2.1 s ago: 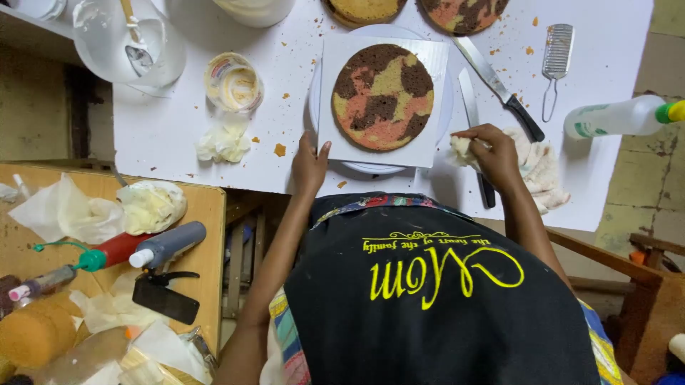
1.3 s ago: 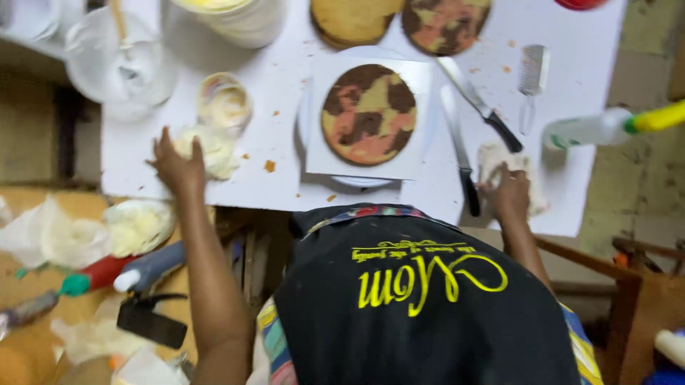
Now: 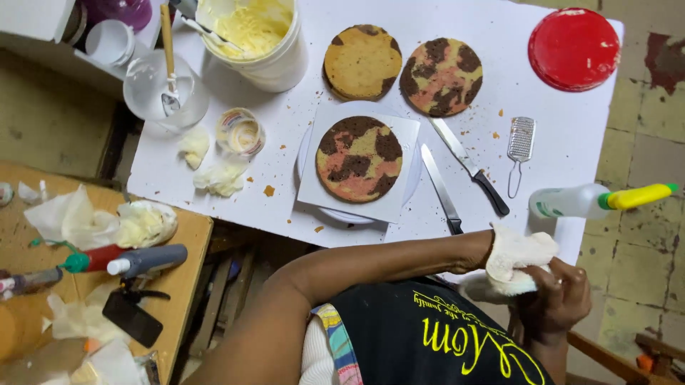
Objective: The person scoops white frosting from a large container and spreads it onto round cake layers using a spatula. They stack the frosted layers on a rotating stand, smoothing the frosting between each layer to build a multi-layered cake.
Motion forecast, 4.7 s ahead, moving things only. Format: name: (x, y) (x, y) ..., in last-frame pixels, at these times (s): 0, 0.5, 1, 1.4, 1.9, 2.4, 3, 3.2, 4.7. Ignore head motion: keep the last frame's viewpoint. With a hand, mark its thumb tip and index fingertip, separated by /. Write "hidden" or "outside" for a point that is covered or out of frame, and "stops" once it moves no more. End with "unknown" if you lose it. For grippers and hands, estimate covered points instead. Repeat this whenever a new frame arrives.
white cleaning cloth: (516, 260) (505, 239) (520, 241) stops
large white frosting bucket: (255, 37) (255, 37) (255, 37) outside outside outside (78, 11) (60, 33) (44, 7)
metal serving spoon: (210, 33) (210, 33) (227, 19) (261, 28) (287, 45) (308, 75) (271, 113) (293, 96) (381, 152)
left hand: (496, 207)/(498, 205) (266, 87)/(271, 87) (228, 9)/outside (218, 13)/(220, 38) (222, 29)/(215, 22) (203, 47)/(187, 40) (199, 88)/(181, 44) (187, 91)/(172, 52) (123, 60)/(105, 27)
right hand: (529, 262)/(531, 270) (503, 220)/(508, 209) (239, 41)/(230, 6) (262, 3)/(259, 1) (309, 30)/(295, 39) (300, 81)/(302, 82) (281, 127)/(266, 108) (306, 122)/(293, 98) (382, 194)/(387, 182)

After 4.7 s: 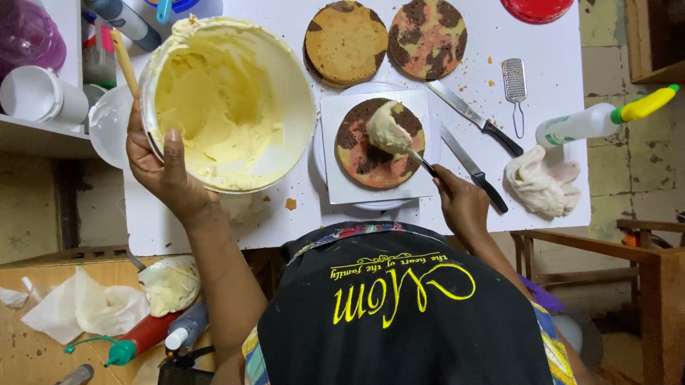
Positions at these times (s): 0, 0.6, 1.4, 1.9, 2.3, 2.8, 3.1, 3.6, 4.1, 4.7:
large white frosting bucket: (227, 105) (286, 77) (251, 47) (259, 88) stops
metal serving spoon: (398, 139) (288, 60) (288, 60) (288, 60) hidden hidden hidden hidden hidden hidden
black-handled icing spatula: (473, 115) (473, 115) (473, 115) (467, 115) (482, 141) (385, 121) (305, 132) (303, 155) (326, 186) (425, 159)
larger crumpled tissue: (242, 207) (242, 207) (242, 207) (242, 207) (241, 203) (256, 179) (325, 161) (338, 161) (286, 172) (215, 186)
left hand: (166, 130)/(130, 98) (219, 93)/(210, 81) (200, 77)/(196, 69) (254, 176)/(250, 181) (235, 222)/(229, 215) (253, 193)/(240, 179) (316, 176)/(317, 153) (341, 166)/(313, 172) (289, 170)/(286, 170) (250, 192)/(218, 186)
right hand: (436, 180)/(435, 168) (455, 110)/(426, 85) (542, 202)/(543, 198) (501, 148)/(498, 126) (521, 176)/(518, 163) (430, 173)/(424, 165) (370, 178)/(361, 175) (368, 188)/(360, 183) (380, 199)/(371, 193) (461, 188)/(454, 164)

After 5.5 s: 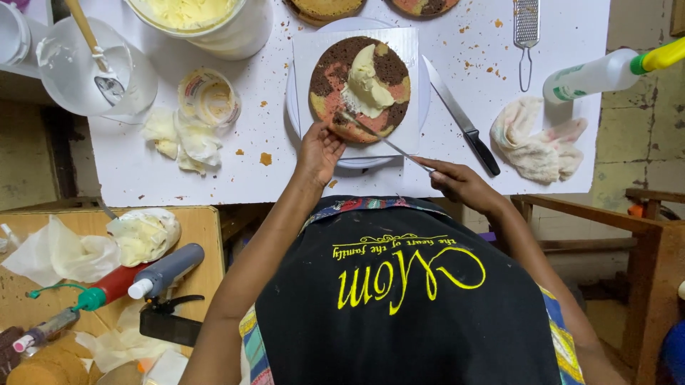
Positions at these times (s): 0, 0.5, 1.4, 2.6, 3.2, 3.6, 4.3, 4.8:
black-handled icing spatula: (387, 142) (430, 179) (406, 151) (414, 74) (383, 108) (380, 115) (358, 106) (337, 114)
left hand: (327, 118)/(337, 123) (354, 100)/(320, 98) (349, 101)/(328, 93) (307, 117)/(276, 86) (309, 120)/(295, 93) (313, 116)/(295, 85) stops
right hand: (436, 175)/(416, 159) (474, 205)/(458, 186) (434, 175)/(421, 158) (425, 120)/(432, 103) (423, 149)/(410, 128) (421, 153)/(407, 134) (399, 153)/(385, 132) (377, 162)/(359, 137)

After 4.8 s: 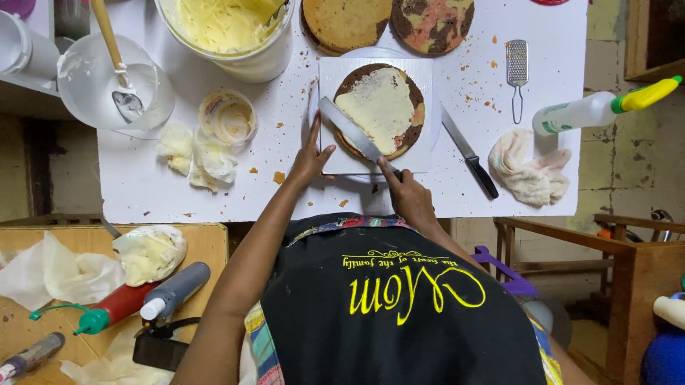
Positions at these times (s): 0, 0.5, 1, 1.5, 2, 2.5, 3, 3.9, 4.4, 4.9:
black-handled icing spatula: (359, 137) (387, 111) (438, 124) (401, 122) (431, 117) (405, 119) (384, 126) (384, 116) (382, 142) (409, 112)
right hand: (394, 183)/(379, 159) (404, 165)/(398, 143) (443, 169)/(443, 149) (415, 177)/(414, 154) (452, 172)/(448, 147) (439, 162)/(427, 142) (423, 163)/(409, 147) (415, 157)/(410, 145) (420, 186)/(408, 169) (436, 162)/(427, 142)

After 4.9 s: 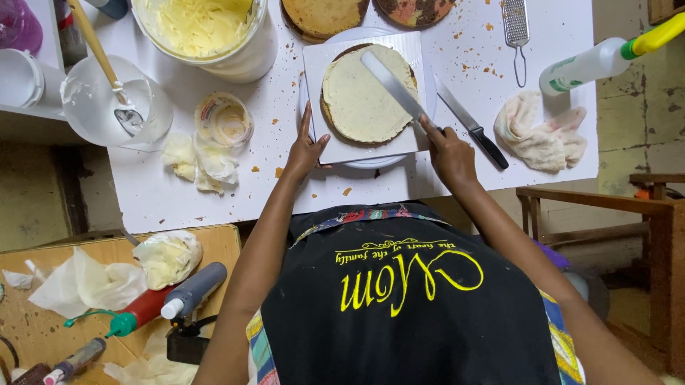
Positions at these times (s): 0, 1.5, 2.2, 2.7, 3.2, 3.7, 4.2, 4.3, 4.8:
black-handled icing spatula: (398, 90) (373, 96) (393, 88) (385, 59) outside (167, 16) stops
marbled round cake layer: (413, 11) (413, 11) (413, 11) (413, 11) (413, 11) (413, 11) outside (413, 2) outside
left hand: (330, 135)/(308, 101) (329, 136)/(308, 106) (332, 132)/(307, 97) (380, 165)/(373, 123) (196, 65)/(191, 72) (311, 18)/(309, 12) (307, 2)/(280, 5) (307, 4)/(280, 10) outside/(368, 5)
right hand: (432, 138)/(421, 118) (411, 133)/(403, 122) (419, 139)/(414, 129) (387, 110)/(373, 86) (441, 70)/(427, 60) (407, 8)/outside outside outside outside

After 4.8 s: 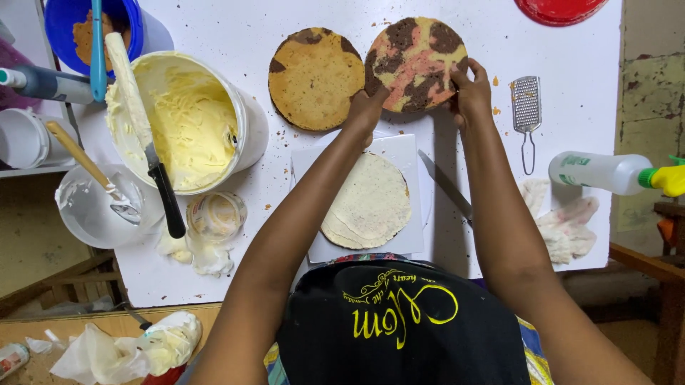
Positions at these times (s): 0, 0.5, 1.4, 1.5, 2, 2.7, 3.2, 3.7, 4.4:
metal serving spoon: (231, 139) (231, 139) (231, 139) (231, 139) (231, 139) (219, 152) (209, 107) (236, 129) (214, 123)
black-handled icing spatula: (144, 137) (144, 137) (144, 137) (144, 137) (144, 137) (112, 150) (103, 130) (69, 148) (64, 140)
marbled round cake layer: (416, 65) (423, 118) (365, 189) (364, 188) (363, 198) (358, 207) stops
left hand: (389, 87)/(363, 92) (386, 133)/(369, 109) (346, 228)/(345, 206) (354, 231)/(352, 213) (229, 215)/(173, 219) (162, 197)/(155, 202) (150, 165)/(126, 160) (121, 174)/(121, 169) (131, 170)/(110, 163)
right hand: (454, 67)/(463, 60) (461, 137)/(465, 119) (398, 211)/(411, 184) (398, 207)/(410, 182) (376, 232)/(369, 223) (229, 153)/(214, 133) (208, 90)/(219, 94) (234, 115)/(236, 122) (267, 156)/(268, 144)

